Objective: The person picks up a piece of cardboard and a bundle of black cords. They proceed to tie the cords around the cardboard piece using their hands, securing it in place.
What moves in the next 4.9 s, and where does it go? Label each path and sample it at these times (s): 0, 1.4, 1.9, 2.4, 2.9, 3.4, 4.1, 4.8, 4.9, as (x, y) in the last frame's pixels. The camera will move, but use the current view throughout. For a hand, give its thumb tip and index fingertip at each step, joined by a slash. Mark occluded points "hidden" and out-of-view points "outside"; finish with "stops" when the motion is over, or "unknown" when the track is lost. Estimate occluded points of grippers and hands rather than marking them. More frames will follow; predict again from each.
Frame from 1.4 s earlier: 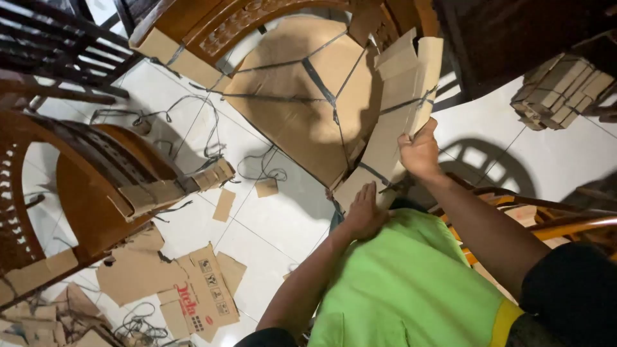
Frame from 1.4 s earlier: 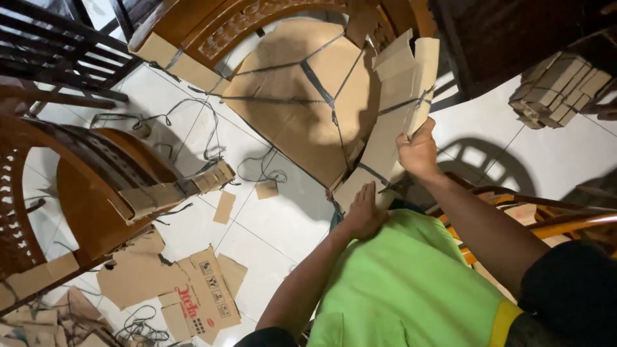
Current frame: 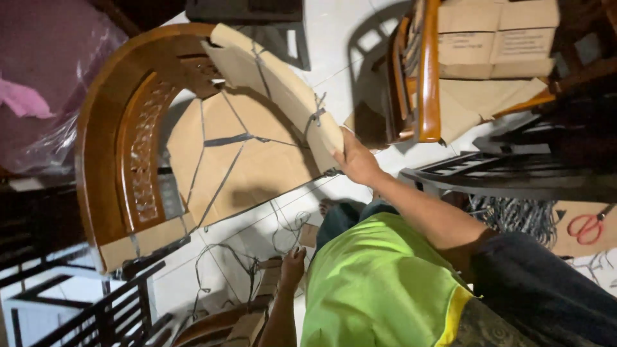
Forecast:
curved wooden armchair partly wrapped in cardboard: (217, 145) (240, 105) (222, 127) (203, 138) stops
folded brown cardboard sheet: (494, 40) (493, 16) outside outside (74, 131) (71, 233) (8, 215) outside outside
left hand: (306, 250)/(299, 247) (345, 110)/(327, 109) (342, 124)/(313, 121) (251, 177)/(246, 168) (103, 169)/(108, 141) (130, 171)/(143, 145) (58, 258)/(90, 237) (10, 267)/(70, 239) (32, 258)/(34, 240)
right hand: (333, 151)/(340, 127) (425, 80)/(427, 59) (531, 10)/(523, 30) outside (123, 101)/(119, 123) (118, 208)/(120, 217) (56, 144)/(64, 151) outside (8, 226)/(15, 226)

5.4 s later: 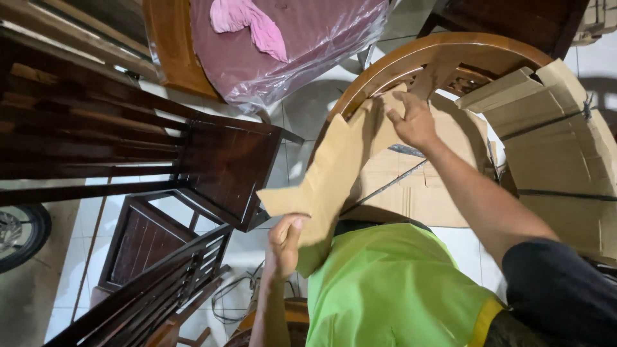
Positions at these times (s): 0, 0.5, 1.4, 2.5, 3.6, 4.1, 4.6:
folded brown cardboard sheet: (333, 173) (349, 192) (334, 142) (350, 100) (318, 137) (345, 121) (356, 98)
left hand: (297, 217)/(310, 215) (300, 248)/(311, 254) (259, 218)/(271, 235) (322, 176)/(307, 168) (312, 209)/(298, 202) (311, 208)/(297, 206) (310, 204)/(295, 203)
right hand: (387, 107)/(394, 95) (369, 113)/(393, 139) (385, 35)/(385, 16) (417, 71)/(436, 39) (333, 155)/(332, 119) (309, 215)/(316, 206) (337, 169)/(334, 183)

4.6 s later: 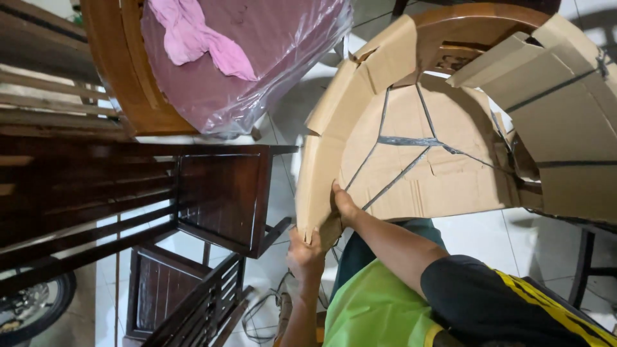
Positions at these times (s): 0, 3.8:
folded brown cardboard sheet: (337, 116) (362, 78)
right hand: (337, 181)/(337, 193) outside

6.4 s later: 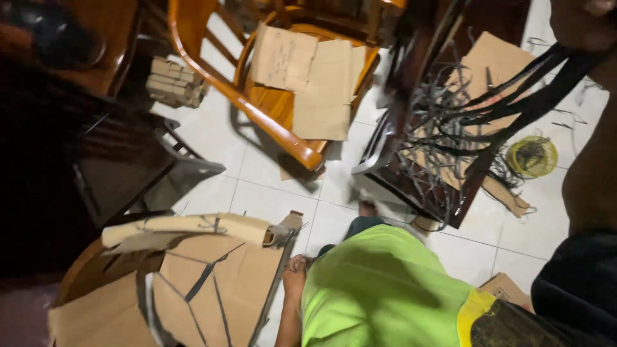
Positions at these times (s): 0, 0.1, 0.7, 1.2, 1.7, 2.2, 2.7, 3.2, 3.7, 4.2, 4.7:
folded brown cardboard sheet: (101, 316) (101, 316) (101, 316) (101, 316) (101, 316) outside outside outside outside outside outside
bundle of black cords: hidden (471, 116) (150, 279) (182, 265) (193, 272) (240, 258) (256, 258) (262, 256) (220, 274) (226, 274) (226, 274)
left hand: (302, 260)/(301, 256) (294, 270)/(293, 265) outside/(156, 340) outside outside outside outside outside outside outside outside

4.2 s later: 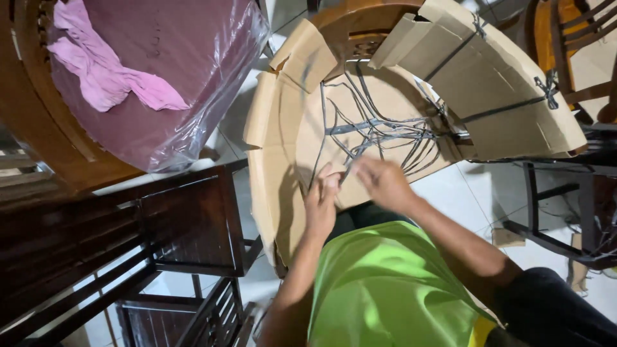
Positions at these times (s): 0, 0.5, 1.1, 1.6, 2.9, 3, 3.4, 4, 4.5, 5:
single black cord: (347, 162) (331, 182) (320, 184) (346, 182) (281, 197) (272, 197) (285, 202) (271, 202) (267, 206) (267, 207)
left hand: (329, 176)/(327, 165) (316, 164)/(328, 165) (282, 164)/(300, 162) (217, 182)/(231, 177) (225, 207)/(227, 205) (206, 210)/(210, 208) (239, 211)/(244, 210) (267, 207)/(269, 204) (267, 213)/(269, 211) (264, 214)/(266, 211)
right hand: (354, 170)/(353, 169) (350, 188)/(351, 184) (348, 193)/(346, 194) (355, 190)/(351, 193) (330, 190)/(334, 199) (336, 191)/(341, 200) (310, 203)/(316, 201) (274, 213)/(282, 211) (269, 206)/(280, 202) (266, 201)/(268, 203)

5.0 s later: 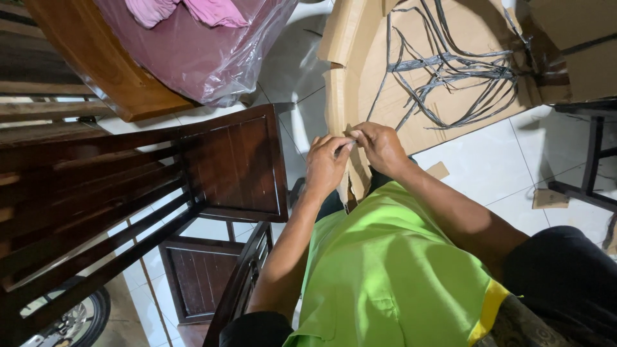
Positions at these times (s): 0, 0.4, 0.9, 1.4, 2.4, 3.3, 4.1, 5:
single black cord: (351, 139) (349, 139) (341, 142) (334, 143) (344, 146) (343, 154) (355, 150) (332, 149)
left hand: (349, 145)/(351, 142) (348, 146)/(349, 142) (344, 155)/(340, 149) (336, 145)/(334, 144) (317, 147)/(320, 155) (323, 148)/(324, 157) (344, 139)/(342, 146) (344, 148)/(344, 144)
right hand: (349, 132)/(349, 135) (351, 137)/(357, 143) (341, 144)/(342, 143) (337, 148)/(333, 145) (361, 144)/(366, 150) (371, 144)/(366, 152) (384, 128)/(383, 141) (335, 149)/(341, 154)

